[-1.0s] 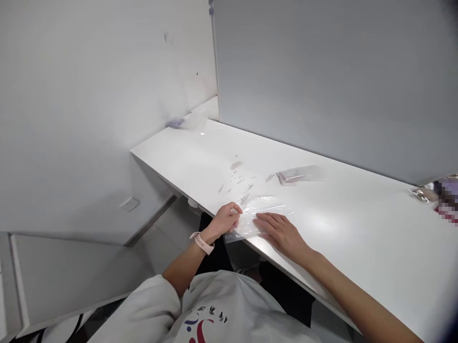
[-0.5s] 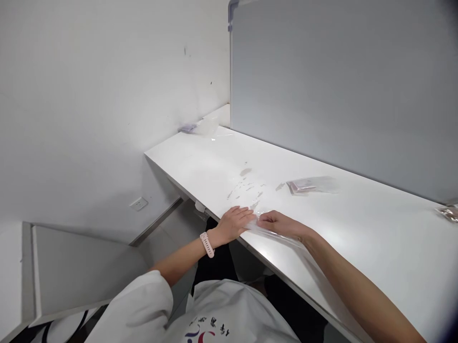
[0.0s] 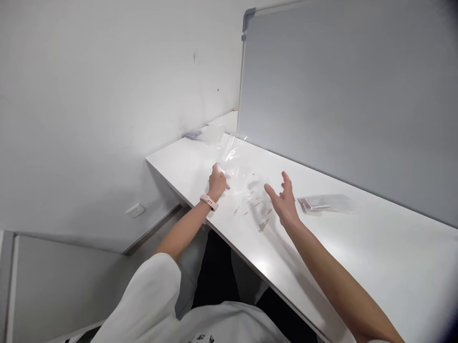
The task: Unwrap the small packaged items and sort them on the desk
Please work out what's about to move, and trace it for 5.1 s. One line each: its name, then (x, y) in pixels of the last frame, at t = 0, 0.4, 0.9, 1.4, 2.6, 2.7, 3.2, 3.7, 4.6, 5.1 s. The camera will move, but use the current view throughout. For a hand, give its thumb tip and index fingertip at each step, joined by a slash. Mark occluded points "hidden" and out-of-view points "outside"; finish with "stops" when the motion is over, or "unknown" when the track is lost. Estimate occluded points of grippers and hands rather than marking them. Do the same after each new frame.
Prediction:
empty clear plastic bag: (233, 160) (231, 158) (232, 163) (229, 142) hidden hidden hidden hidden hidden hidden
purple packet in clear wrapper: (198, 135) (198, 135) (198, 135) (198, 135) (199, 136) (203, 136) (208, 132) (206, 157) stops
left hand: (225, 175)/(221, 167) (225, 176)/(221, 158) (227, 167)/(228, 152) (226, 160)/(222, 145) (221, 160)/(218, 149) (221, 160)/(218, 149) (220, 160)/(220, 150) (220, 157)/(225, 157) (230, 165)/(233, 165) unknown
right hand: (266, 185)/(282, 174) (237, 163)/(250, 161) (233, 156)/(243, 149) unknown

